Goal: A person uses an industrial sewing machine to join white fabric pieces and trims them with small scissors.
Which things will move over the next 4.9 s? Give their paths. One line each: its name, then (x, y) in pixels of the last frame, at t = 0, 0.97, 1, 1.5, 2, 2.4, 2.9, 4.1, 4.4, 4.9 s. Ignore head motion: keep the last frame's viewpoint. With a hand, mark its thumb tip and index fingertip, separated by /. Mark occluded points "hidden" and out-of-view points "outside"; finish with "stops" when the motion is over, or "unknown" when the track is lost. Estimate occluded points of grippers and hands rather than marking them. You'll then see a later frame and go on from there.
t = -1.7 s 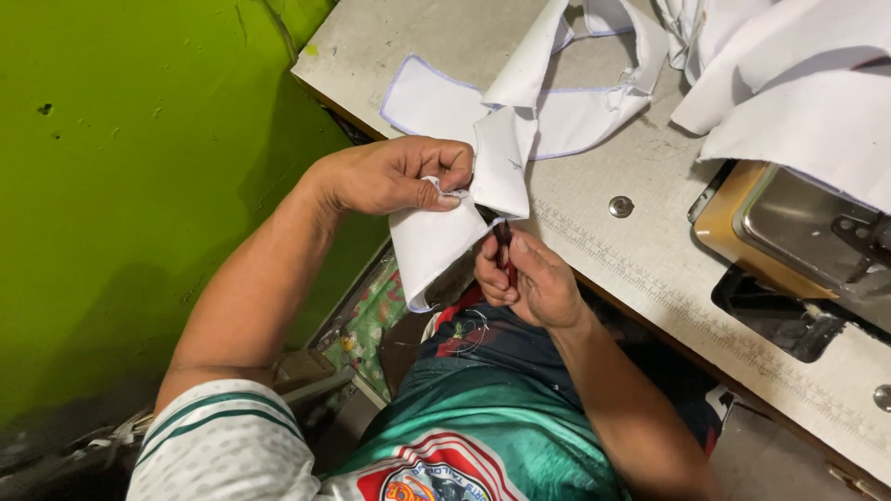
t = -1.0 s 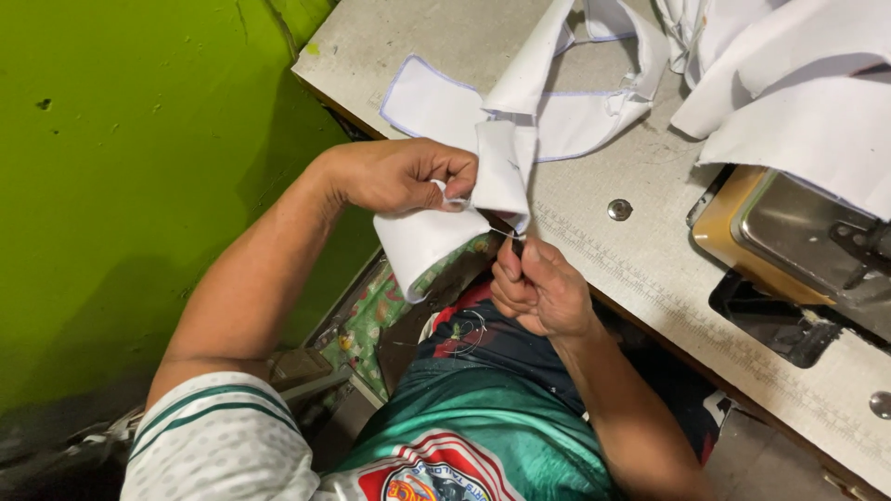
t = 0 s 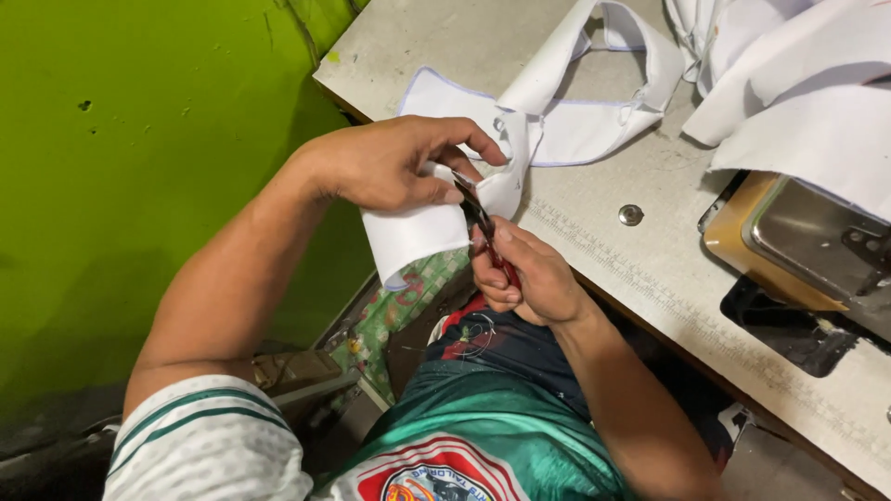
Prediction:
red-handled thread snips: (486, 230) (508, 233) (506, 233) (505, 234) (517, 228) (530, 219) (549, 216) (775, 345) (803, 349) (814, 359)
white fabric piece: (415, 234) (414, 255) (414, 255) (410, 258) (425, 254) (422, 236) (420, 224) (732, 281) (747, 278) (744, 273)
white fabric piece: (504, 170) (528, 184) (528, 183) (527, 188) (538, 179) (550, 169) stops
left hand: (453, 196)/(499, 168) (452, 251)/(531, 133) (451, 252)/(531, 132) (449, 260)/(533, 136) (467, 245)/(525, 137) (486, 197)/(497, 202) (473, 179)/(496, 183) (802, 290)/(826, 290) (834, 289)/(860, 283) (834, 309)/(866, 275)
right hand: (499, 229)/(470, 245) (518, 213)/(486, 229) (518, 214)/(486, 229) (516, 215)/(483, 231) (531, 209)/(498, 225) (546, 203)/(513, 218) (562, 199)/(539, 220) (744, 321)/(727, 336) (774, 328)/(738, 344) (783, 340)/(754, 339)

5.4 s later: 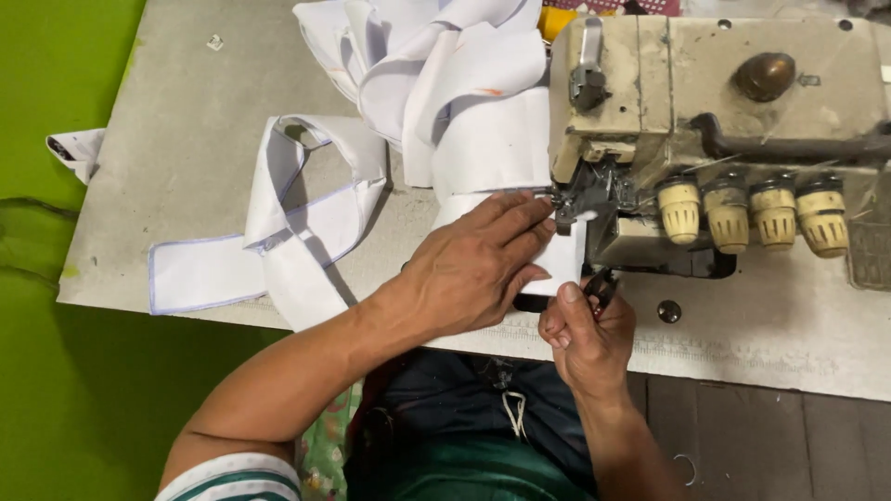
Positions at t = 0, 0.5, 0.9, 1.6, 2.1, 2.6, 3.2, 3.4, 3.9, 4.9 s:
red-handled thread snips: (600, 289) (596, 319) (530, 379) (479, 371) (349, 360) (297, 348) (295, 341) (300, 335) (322, 303) (321, 353)
white fabric piece: (529, 244) (512, 160) (504, 150) stops
white fabric piece: (302, 284) (302, 284) (302, 284) (258, 221) (234, 426) (172, 468) (180, 472) (179, 469) (200, 429) (238, 403)
white fabric piece: hidden hidden hidden hidden (240, 304) (311, 294) stops
chain of blue-edged white fabric pieces: (267, 227) (267, 227) (267, 227) (312, 130) (275, 206) (284, 219) stops
left hand: (553, 271)/(557, 229) (543, 190)/(558, 147) (252, 195)/(245, 221) (280, 137)/(289, 134) (255, 339)/(270, 340) (210, 361)/(241, 349) (238, 356)/(268, 344) (246, 356)/(271, 352) (235, 342)/(238, 334) (249, 330)/(271, 293)
right hand: (570, 286)/(550, 315) (569, 311)/(558, 350) (547, 359)/(505, 374) (478, 353)/(455, 369) (345, 343)/(317, 356) (289, 323)/(266, 360) (291, 317)/(271, 354) (303, 313)/(289, 350) (322, 282)/(310, 312) (314, 332)/(302, 360)

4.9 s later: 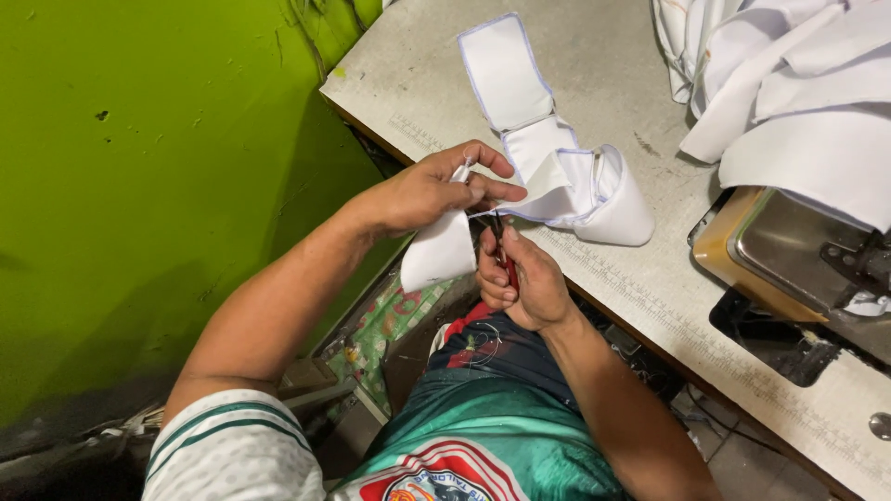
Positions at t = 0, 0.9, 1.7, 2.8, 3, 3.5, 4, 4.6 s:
red-handled thread snips: (504, 250) (532, 227) (577, 248) (796, 387) (805, 383) (823, 376) (779, 365) (839, 392)
white fabric piece: (440, 245) (467, 255) (517, 283) (724, 378) (693, 346) (767, 300) (759, 292) (799, 286)
left hand: (476, 195)/(508, 175) (492, 208)/(548, 176) (563, 234)/(649, 173) (767, 336)/(833, 298) (778, 320)/(748, 317) (842, 275)/(836, 273) (809, 304)/(825, 297) (802, 313)/(842, 289)
right hand: (509, 230)/(485, 247) (544, 225)/(523, 248) (539, 253)/(542, 234) (739, 342)/(741, 338) (777, 349)/(768, 343) (756, 340)/(795, 325) (731, 340)/(738, 335) (816, 355)/(800, 342)

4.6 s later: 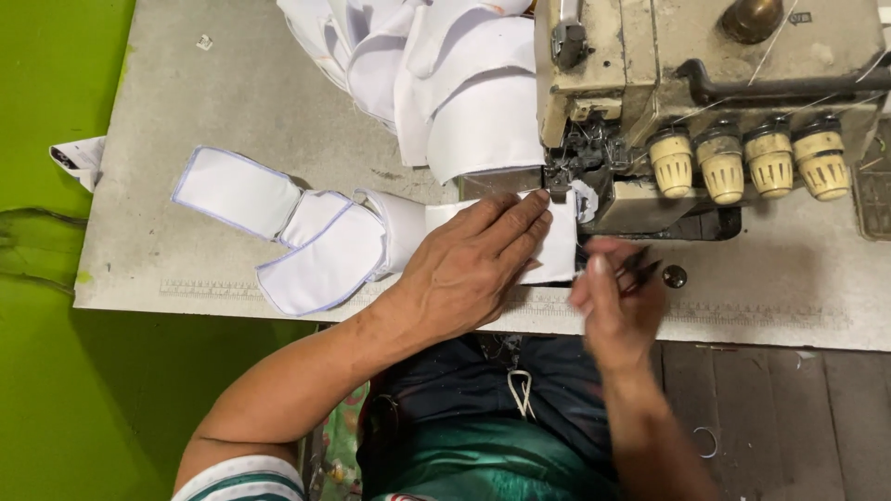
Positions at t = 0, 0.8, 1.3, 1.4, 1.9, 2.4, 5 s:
red-handled thread snips: (629, 273) (597, 277) (598, 298) (603, 292) (611, 280) (574, 341) (416, 401)
white fabric piece: (518, 238) (515, 235) (518, 243) (519, 239) (507, 148) (489, 132) (489, 132)
white fabric piece: (324, 262) (324, 262) (324, 262) (324, 262) (324, 262) (324, 262) (309, 244)
chain of blue-edged white fabric pieces: (284, 212) (284, 212) (284, 212) (284, 212) (284, 212) (284, 212) (282, 130)
left hand: (536, 255)/(547, 219) (535, 256)/(551, 218) (544, 265)/(553, 220) (540, 258)/(548, 211) (531, 182)/(537, 147) (297, 205)/(304, 213) (262, 146)/(256, 125)
right hand: (596, 257)/(588, 249) (564, 274)/(568, 262) (569, 283)/(563, 296) (566, 276)/(564, 291) (573, 271)/(562, 286) (575, 333)/(541, 330) (385, 423)/(370, 406)

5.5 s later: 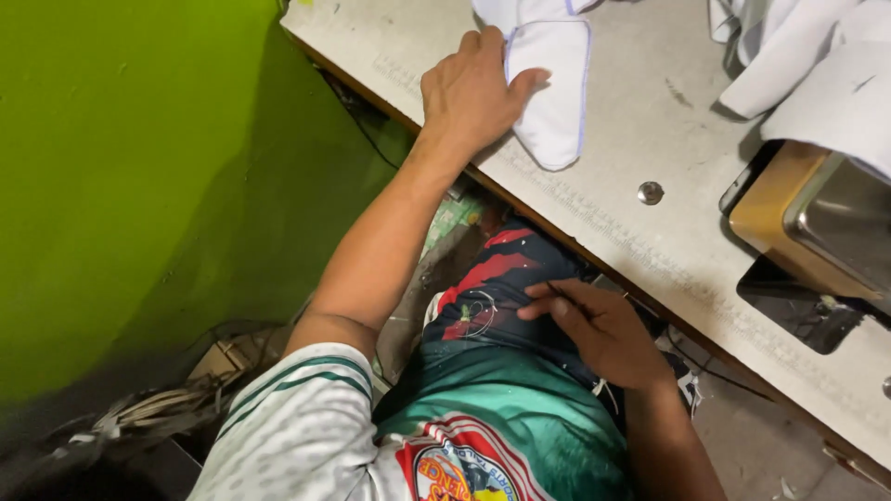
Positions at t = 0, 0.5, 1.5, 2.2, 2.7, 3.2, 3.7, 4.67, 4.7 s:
red-handled thread snips: (574, 303) (590, 292) (541, 201) (564, 188) (615, 184) (568, 243) (584, 221) (628, 237) (631, 234)
white fabric piece: (551, 95) (499, 141) (482, 172) (506, 185) (504, 142) (537, 153) (559, 171) (574, 186) (578, 185)
chain of blue-edged white fabric pieces: (522, 8) (580, 24) (587, 71) stops
left hand: (545, 69)/(497, 53) (493, 98)/(510, 100) (491, 121)/(484, 142) (534, 152)/(541, 156) (518, 94)/(523, 94) (548, 88)/(537, 96) (567, 122)/(565, 120) (567, 175)/(594, 180) (569, 176)/(596, 182)
right hand: (552, 300)/(529, 293) (625, 276)/(550, 281) (552, 171)/(505, 187) (575, 165)/(542, 174) (632, 163)/(597, 171) (583, 227)/(549, 238) (602, 204)/(556, 210) (644, 226)/(609, 227) (650, 226)/(610, 221)

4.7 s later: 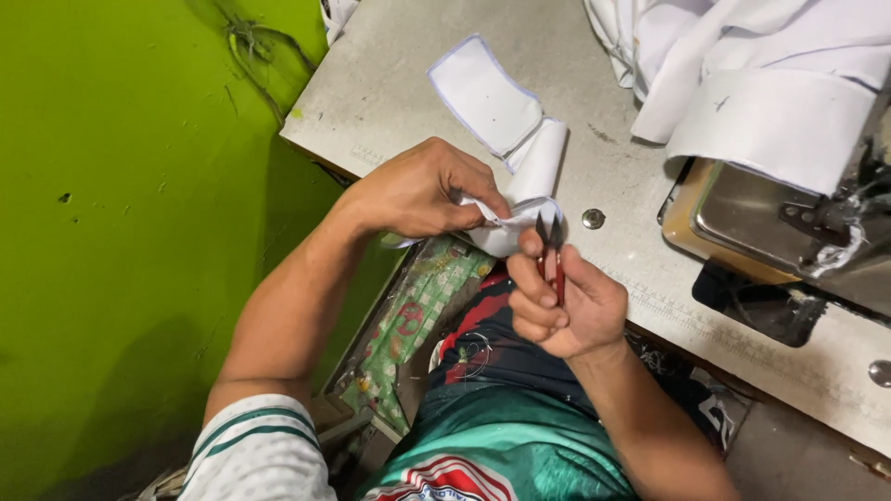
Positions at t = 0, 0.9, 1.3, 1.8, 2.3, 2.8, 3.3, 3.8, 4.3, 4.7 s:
red-handled thread snips: (551, 257) (567, 254) (559, 259) (615, 302) (681, 300) (796, 288) (757, 324) (759, 318) (781, 330) (814, 339)
white fabric piece: (473, 223) (486, 230) (493, 236) (535, 102) (667, 161) (740, 224) (713, 247) (717, 237) (723, 237) (729, 236)
chain of blue-edged white fabric pieces: (514, 134) (514, 134) (514, 134) (490, 121) (465, 108) (519, 111) stops
left hand: (490, 218)/(510, 219) (486, 224)/(510, 229) (491, 226)/(523, 237) (520, 72)/(543, 38) (666, 125)/(695, 120) (727, 273)/(765, 267) (764, 268)/(780, 266) (750, 277)/(788, 249) (756, 249)/(796, 240) (749, 280)/(800, 237)
right hand: (566, 248)/(531, 249) (552, 258)/(551, 248) (566, 259)/(554, 284) (612, 323)/(595, 317) (724, 274)/(627, 240) (746, 262)/(759, 245) (721, 312)/(707, 313) (732, 300)/(716, 310) (755, 305)/(729, 316) (779, 308)/(734, 340)

